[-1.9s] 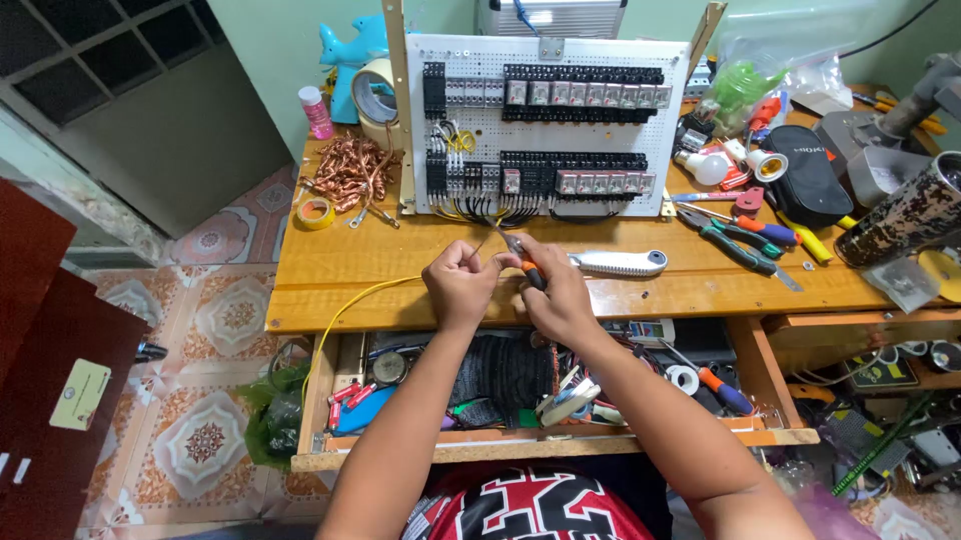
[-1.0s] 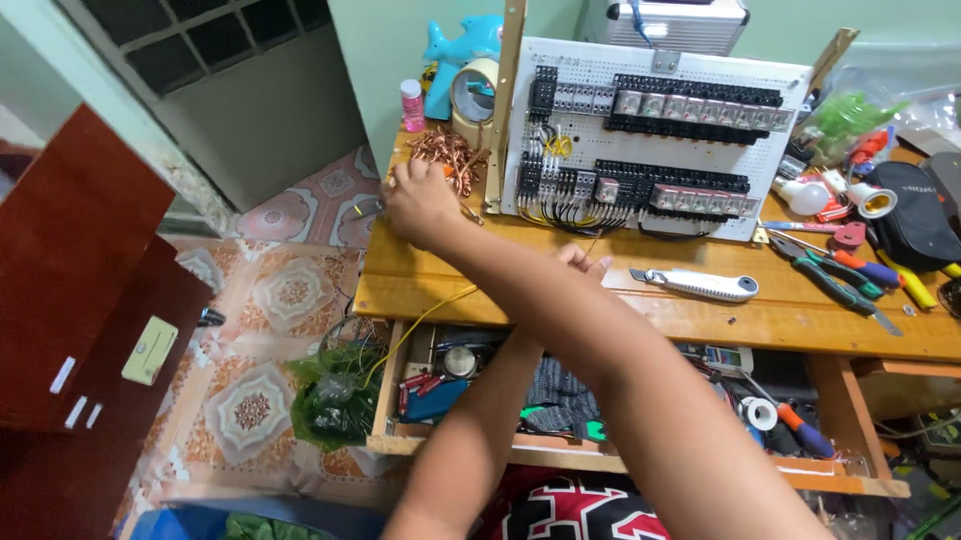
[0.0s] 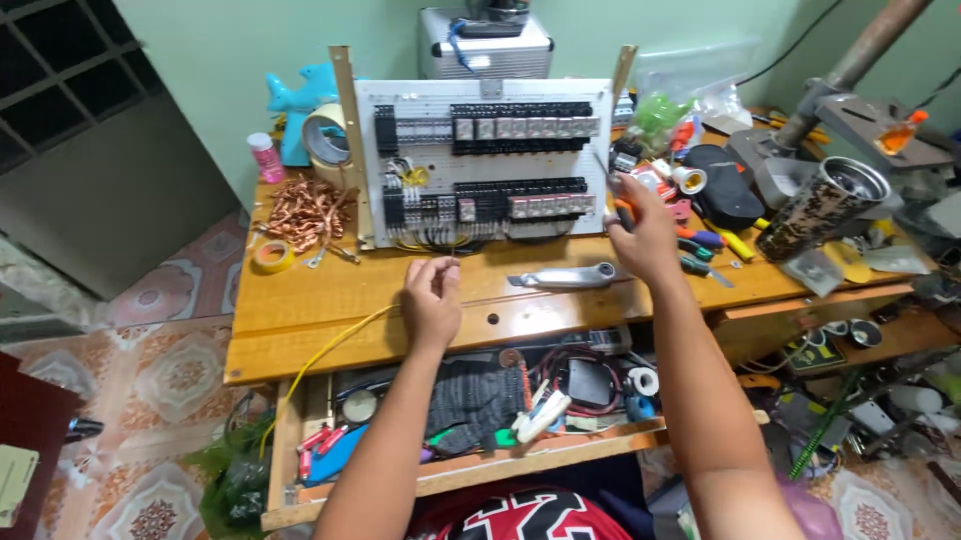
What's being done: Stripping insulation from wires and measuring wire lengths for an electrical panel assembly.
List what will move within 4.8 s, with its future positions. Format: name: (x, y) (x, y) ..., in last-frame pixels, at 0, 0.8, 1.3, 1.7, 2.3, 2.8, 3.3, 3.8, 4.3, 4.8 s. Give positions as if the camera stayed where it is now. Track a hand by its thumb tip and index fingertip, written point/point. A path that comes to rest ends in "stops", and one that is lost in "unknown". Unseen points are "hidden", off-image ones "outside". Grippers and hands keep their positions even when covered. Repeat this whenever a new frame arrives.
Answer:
orange-handled wire stripper pliers: (622, 199) (639, 239) (637, 248) stops
white utility knife: (568, 278) (568, 278) (555, 272) (680, 214) (711, 238) (711, 253) stops
long yellow-green wire: (308, 364) (321, 367) (325, 369) (334, 357) (338, 368) (481, 355) (382, 467) (487, 349) (479, 348) (358, 333)
left hand: (451, 267)/(457, 264) (456, 266)/(452, 269) (480, 277)/(474, 279) (483, 282)/(478, 282) (469, 271)/(464, 272) (477, 319)/(456, 322) unknown
right hand: (611, 222)/(619, 175) (625, 256)/(650, 214) (554, 286)/(550, 260) (667, 216)/(687, 198) (703, 212)/(719, 202) (526, 350)/(513, 355) (752, 441)/(769, 452) (850, 366)/(839, 374) (704, 329)/(703, 323) (352, 350)/(336, 300)

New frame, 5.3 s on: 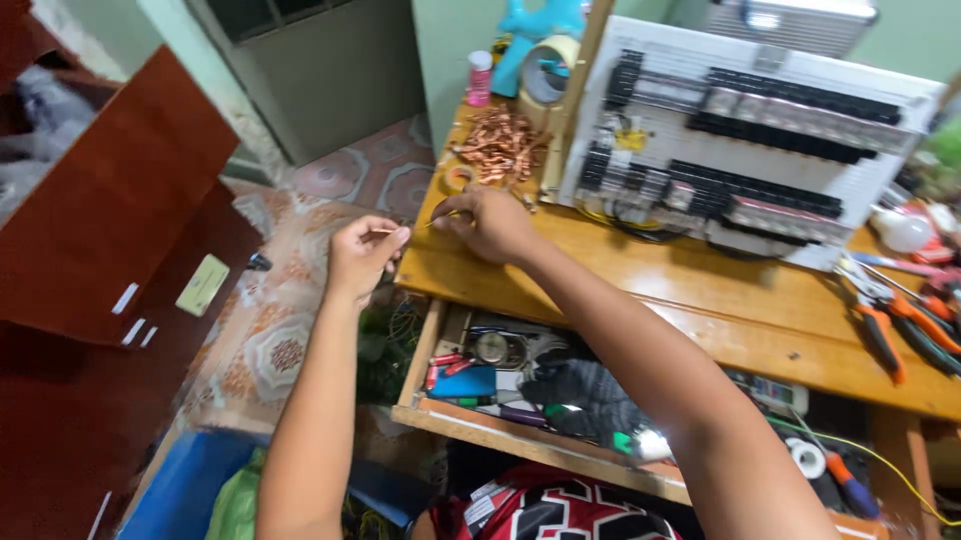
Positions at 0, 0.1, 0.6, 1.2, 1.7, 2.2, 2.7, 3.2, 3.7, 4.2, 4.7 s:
long yellow-green wire: (818, 435) (811, 411) (727, 392) (545, 265) (539, 255) (550, 261) (559, 266) (585, 289) (596, 308) stops
left hand: (406, 232)/(397, 228) (400, 228)/(390, 222) (404, 253)/(407, 246) (397, 256)/(402, 253) (405, 253)/(404, 250) (397, 259)/(398, 252) (399, 276)/(400, 248) (395, 266)/(400, 252) (401, 239)/(402, 241) (410, 237)/(411, 228) (401, 263)/(401, 260)
right hand: (440, 227)/(439, 219) (431, 218)/(426, 211) (416, 231)/(416, 225) (413, 230)/(420, 223) (417, 228)/(422, 225) (420, 243)/(427, 240) (427, 247)/(412, 244) (442, 252)/(432, 249) stops

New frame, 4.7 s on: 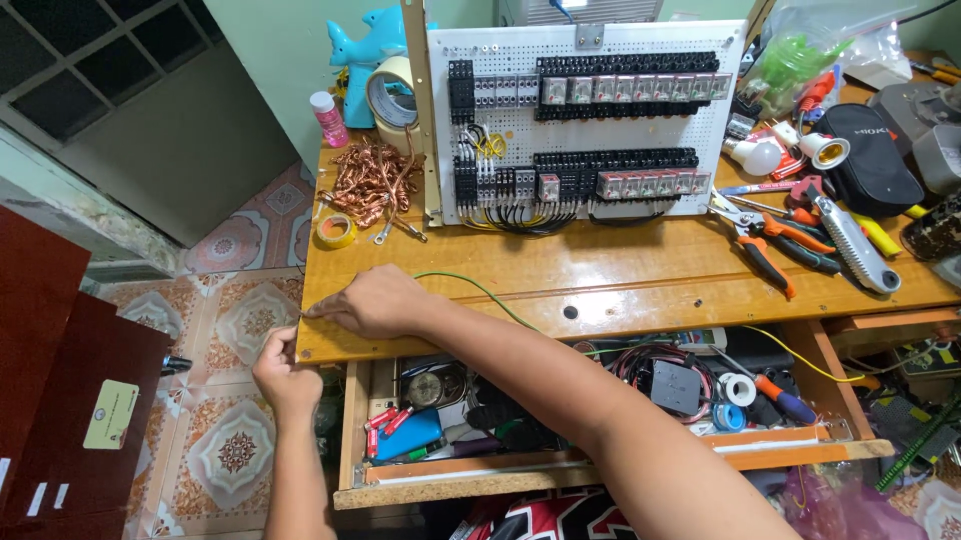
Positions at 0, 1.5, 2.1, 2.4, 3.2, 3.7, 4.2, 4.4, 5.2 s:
left hand: (307, 333)/(305, 330) (307, 308)/(302, 307) (301, 318)/(295, 308) (296, 318)/(298, 306) (295, 319)/(307, 318) (301, 321)/(306, 330) (297, 324)/(305, 329) (302, 329)/(302, 310) (305, 318)/(303, 312)

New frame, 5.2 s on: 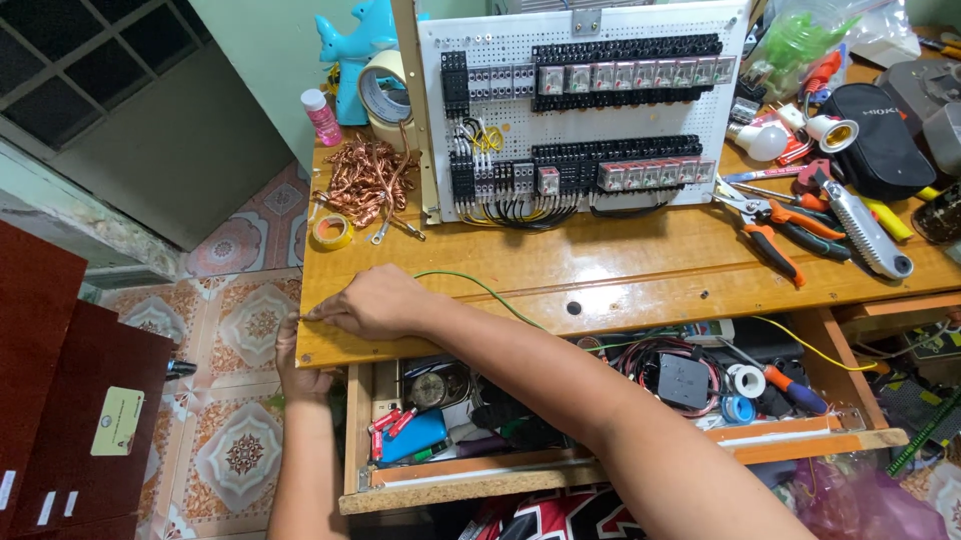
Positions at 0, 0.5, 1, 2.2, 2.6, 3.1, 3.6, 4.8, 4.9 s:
long yellow-green wire: (522, 315) (521, 317) (522, 317) (536, 315) (542, 314) (674, 346) (658, 264) (678, 287) (682, 290)
left hand: (303, 322)/(301, 317) (300, 322)/(298, 319) (296, 328)/(296, 324) (292, 332)/(288, 318) (345, 331)/(326, 304) (352, 337)/(333, 314) stops
right hand: (330, 319)/(317, 316) (330, 319)/(320, 316) (330, 320)/(321, 315) (359, 303)/(360, 297) (395, 296)/(399, 289) (451, 286)/(457, 281) (528, 283)/(532, 274) (698, 276)/(717, 278) (706, 281)/(726, 280)

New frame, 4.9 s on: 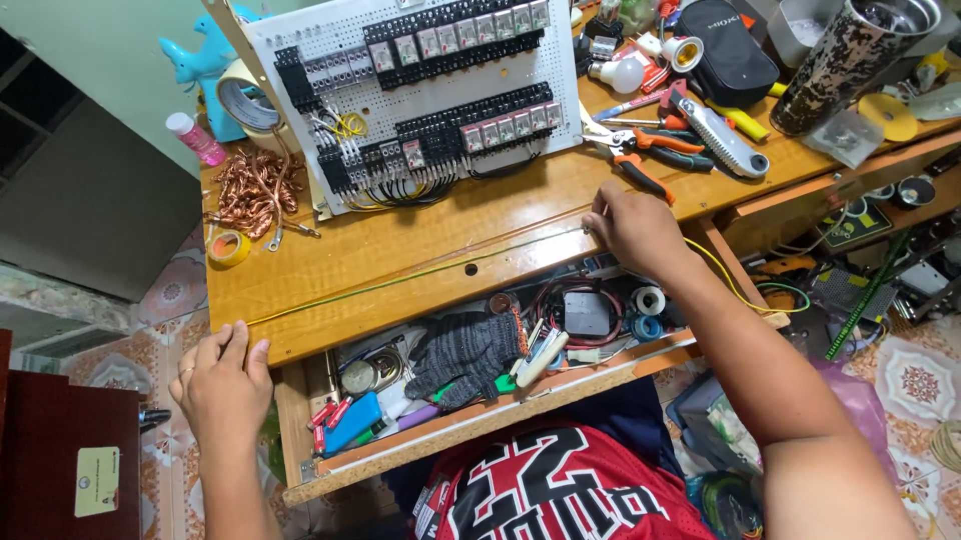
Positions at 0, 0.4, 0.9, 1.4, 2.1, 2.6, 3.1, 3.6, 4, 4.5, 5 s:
white utility knife: (721, 138) (721, 138) (721, 138) (721, 138) (721, 138) (721, 138) (721, 138) (700, 123) (703, 110) (494, 173) (281, 309)
left hand: (263, 348)/(243, 328) (263, 349)/(242, 329) (299, 352)/(263, 322) (536, 286)/(549, 294) (520, 298)/(530, 310) (459, 336)/(463, 346) (322, 361)/(327, 366) (248, 366)/(247, 394) (229, 359)/(224, 362) (215, 360)/(196, 351) (206, 360)/(194, 349)
right hand: (586, 220)/(603, 215) (592, 234)/(608, 239) (591, 295)/(598, 294) (549, 358)/(536, 339) (648, 353)/(651, 340) (648, 465)/(620, 422) (629, 260)/(621, 238) (684, 129)/(694, 104) (696, 111)/(692, 88) (490, 186)/(469, 166) (283, 318)/(268, 309)

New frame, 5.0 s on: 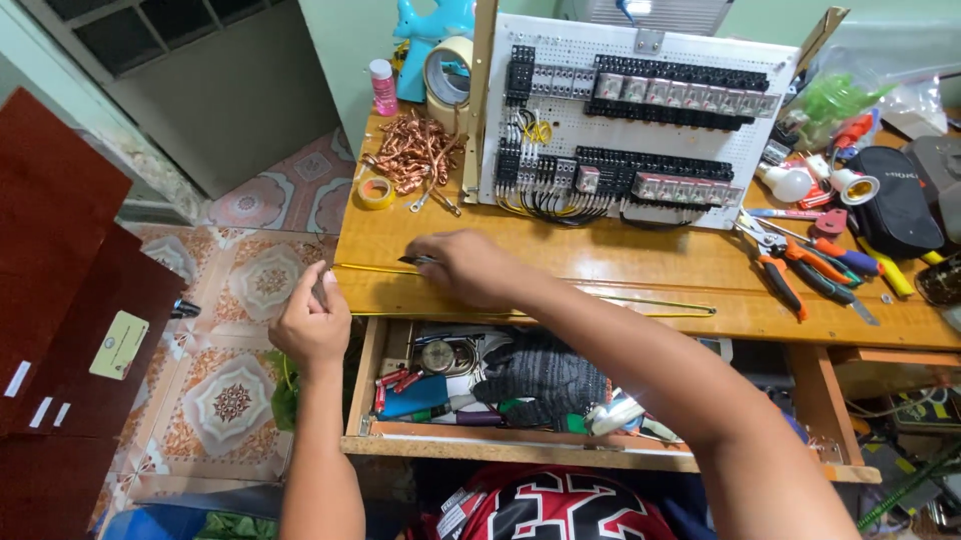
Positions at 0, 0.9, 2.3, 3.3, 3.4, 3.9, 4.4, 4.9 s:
white utility knife: (423, 261) (378, 265) (339, 261) (340, 265) (339, 266) (335, 264) (347, 264) (394, 269)
left hand: (325, 278)/(321, 264) (314, 264)/(304, 245) (314, 278)/(330, 258) stops
right hand: (421, 270)/(410, 256) (383, 275)/(383, 272) (349, 264)/(358, 268) (348, 266)/(359, 269) (347, 266)/(357, 269) (345, 266)/(355, 269) (355, 260)/(362, 264) (360, 259)/(367, 269)

